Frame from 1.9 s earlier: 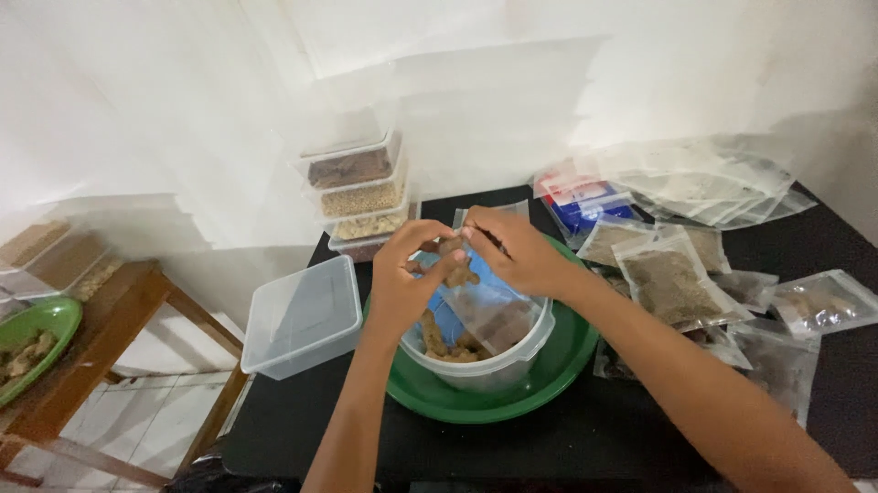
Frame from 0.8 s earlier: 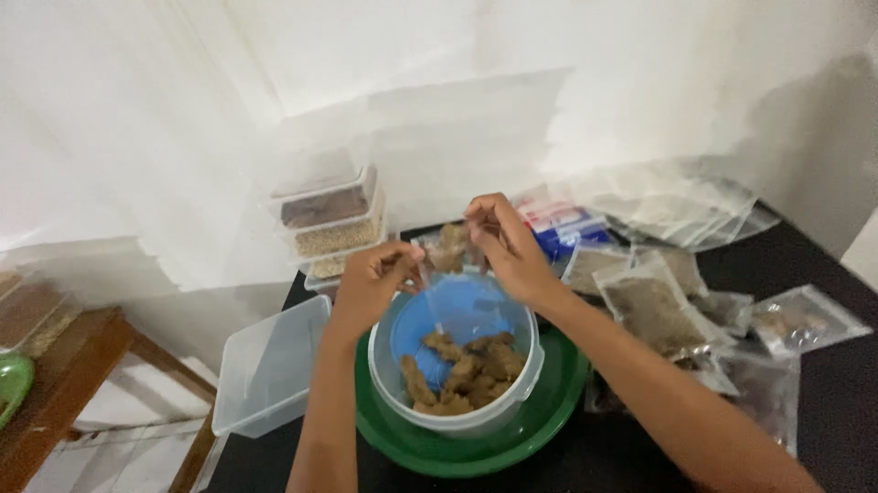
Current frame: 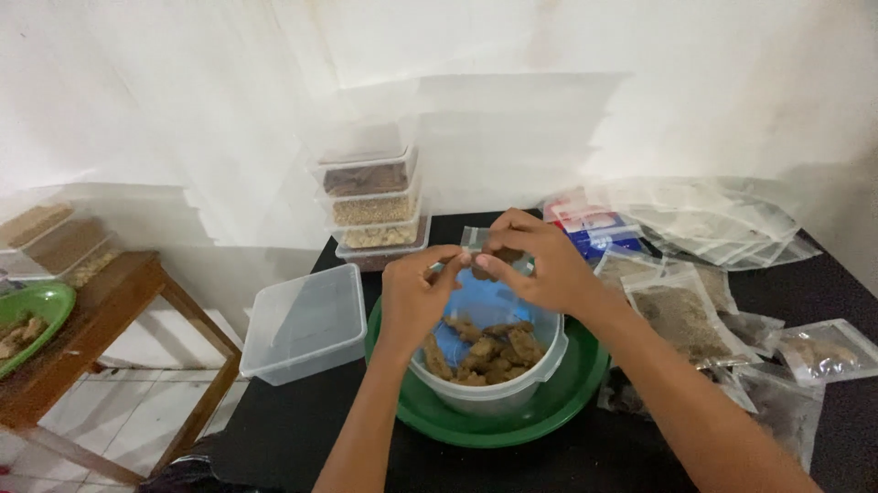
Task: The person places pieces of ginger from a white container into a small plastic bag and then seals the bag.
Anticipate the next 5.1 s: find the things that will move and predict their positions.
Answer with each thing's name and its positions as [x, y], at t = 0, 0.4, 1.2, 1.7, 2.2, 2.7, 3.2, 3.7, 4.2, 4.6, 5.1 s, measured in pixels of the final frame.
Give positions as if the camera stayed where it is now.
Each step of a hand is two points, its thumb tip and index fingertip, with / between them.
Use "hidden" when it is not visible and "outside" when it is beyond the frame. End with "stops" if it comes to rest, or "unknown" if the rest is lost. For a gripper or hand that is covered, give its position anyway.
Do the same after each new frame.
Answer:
small clear zip bag (filled with ginger): [488, 285] [490, 280] [481, 299] [481, 289] [474, 299] [477, 295] [467, 314] [478, 299] stops
knobbly ginger piece: [494, 260] [490, 259] [487, 282] [485, 274] [476, 287] [475, 293] [467, 309] [478, 298] [477, 305] [475, 300] [477, 297]
left hand: [463, 257]/[465, 252] [465, 251]/[471, 248] [471, 251]/[476, 251] [456, 248]/[462, 245] [455, 249]/[462, 246] [455, 255]/[465, 256] [460, 257]/[466, 264] [483, 268]/[476, 267] [480, 277]/[482, 265] [471, 271]/[473, 254] [469, 267]/[475, 254]
right hand: [476, 253]/[483, 257] [491, 230]/[483, 245] [474, 255]/[480, 272] [496, 224]/[503, 254] [481, 248]/[477, 263] [488, 252]/[495, 272] [479, 270]/[483, 290] [487, 254]/[498, 273] [480, 262]/[494, 277] [485, 258]/[481, 269] [498, 258]/[492, 266]

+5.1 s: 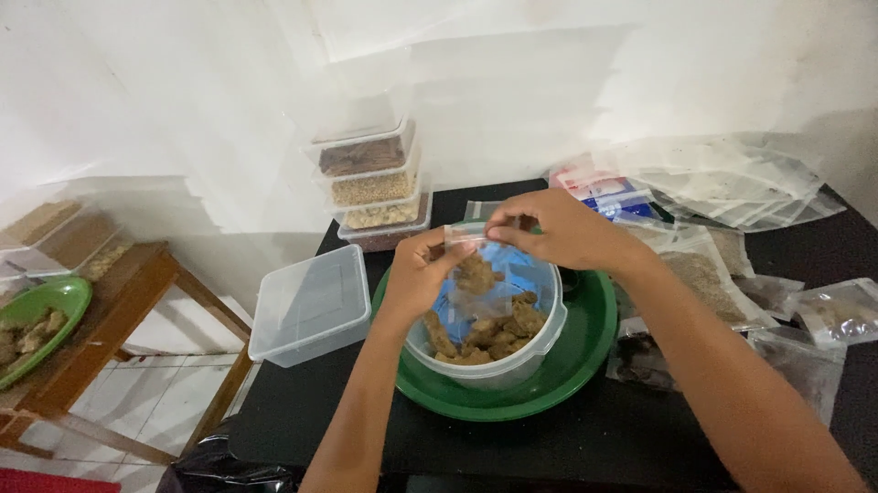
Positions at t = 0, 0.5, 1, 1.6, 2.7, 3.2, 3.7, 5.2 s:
small clear zip bag (filled with ginger): [476, 271] [477, 273] [473, 264] [479, 270] [466, 249] [469, 263] [472, 264] [469, 288]
knobbly ginger piece: [476, 274] [477, 270] [469, 263] [477, 270] [467, 256] [469, 263] [470, 265] [470, 290]
left hand: [467, 243]/[473, 230] [462, 238]/[462, 226] [455, 230]/[461, 226] [465, 235]/[471, 235] [444, 230]/[448, 231] [453, 235]/[456, 233] [459, 228]/[448, 257] [479, 247]/[473, 259]
right hand: [495, 232]/[490, 241] [488, 238]/[490, 244] [494, 240]/[498, 248] [485, 235]/[494, 251] [465, 228]/[461, 242] [466, 223]/[467, 242] [469, 226]/[464, 246] [488, 262]/[472, 246]

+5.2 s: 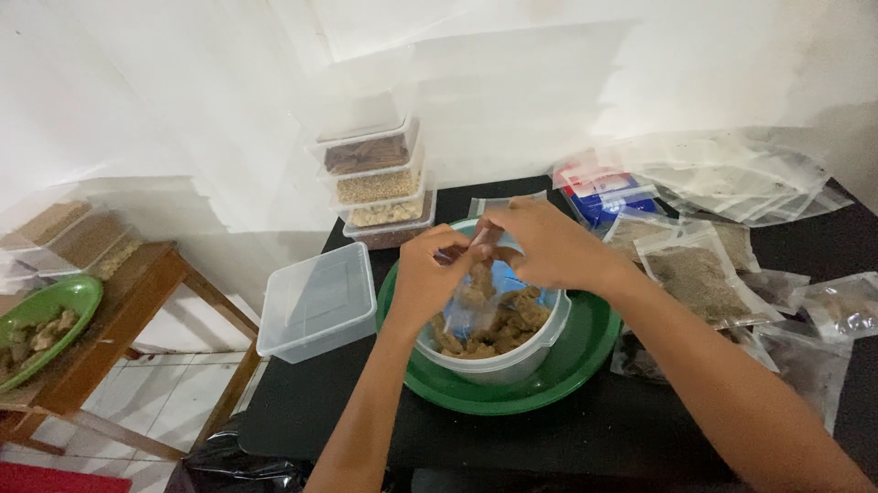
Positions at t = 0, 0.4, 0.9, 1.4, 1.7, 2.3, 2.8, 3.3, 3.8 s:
small clear zip bag (filled with ginger): [475, 282] [476, 279] [481, 288] [480, 288] [479, 290] [485, 290] [508, 230] [642, 270] [677, 282]
knobbly ginger piece: [476, 285] [477, 282] [481, 292] [478, 291] [479, 292] [482, 293] [512, 245] [646, 279] [679, 291]
left hand: [485, 242]/[479, 254] [487, 243]/[481, 257] [489, 247]/[485, 259] [490, 248]/[484, 257] [493, 251]/[484, 262] [487, 247]/[482, 249] [506, 225]/[472, 186] [631, 180]/[607, 210] [642, 220]/[650, 218]
right hand: [494, 256]/[478, 241] [492, 263]/[478, 237] [500, 264]/[481, 245] [494, 276]/[468, 241] [497, 277]/[474, 250] [501, 269]/[486, 241] [533, 196]/[533, 167] [676, 210]/[669, 201] [714, 221]/[701, 226]

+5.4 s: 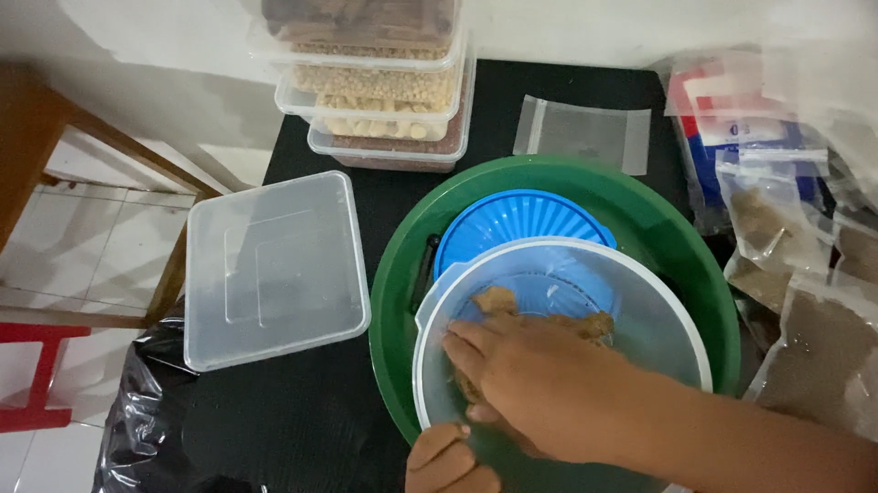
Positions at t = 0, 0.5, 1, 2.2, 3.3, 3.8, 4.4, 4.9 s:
round white plastic container: [560, 370] [560, 373] [555, 348] [644, 371] stops
small clear zip bag (empty): hidden hidden hidden hidden [875, 79] outside outside [779, 349]
left hand: [468, 469]/[485, 491] [454, 458]/[466, 443] [540, 431]/[529, 381] [719, 282]/[720, 269] [809, 141]/[820, 66] outside [860, 385]/outside [836, 478]/outside
right hand: [479, 412]/[440, 339] [509, 379]/[501, 379] [578, 448]/[569, 400] outside outside outside outside [798, 384]/[724, 382]

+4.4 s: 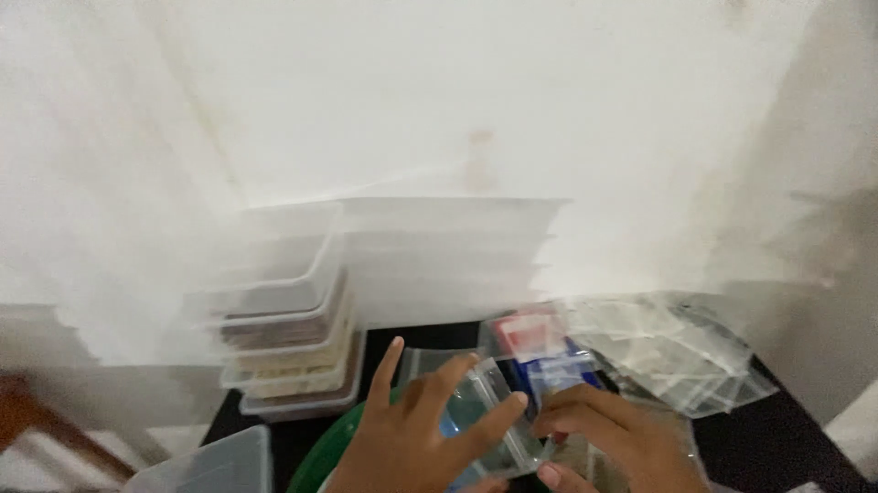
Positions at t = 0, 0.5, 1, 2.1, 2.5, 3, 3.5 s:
small clear zip bag (empty): [497, 418] [476, 462] [471, 470] [481, 488] [480, 471] [479, 459] [477, 441]
left hand: [513, 473]/[521, 389] outside/[502, 450] outside/[510, 451] outside/[523, 457] outside outside outside
right hand: [540, 455]/[530, 438] [511, 491]/outside [506, 489]/outside outside outside outside outside

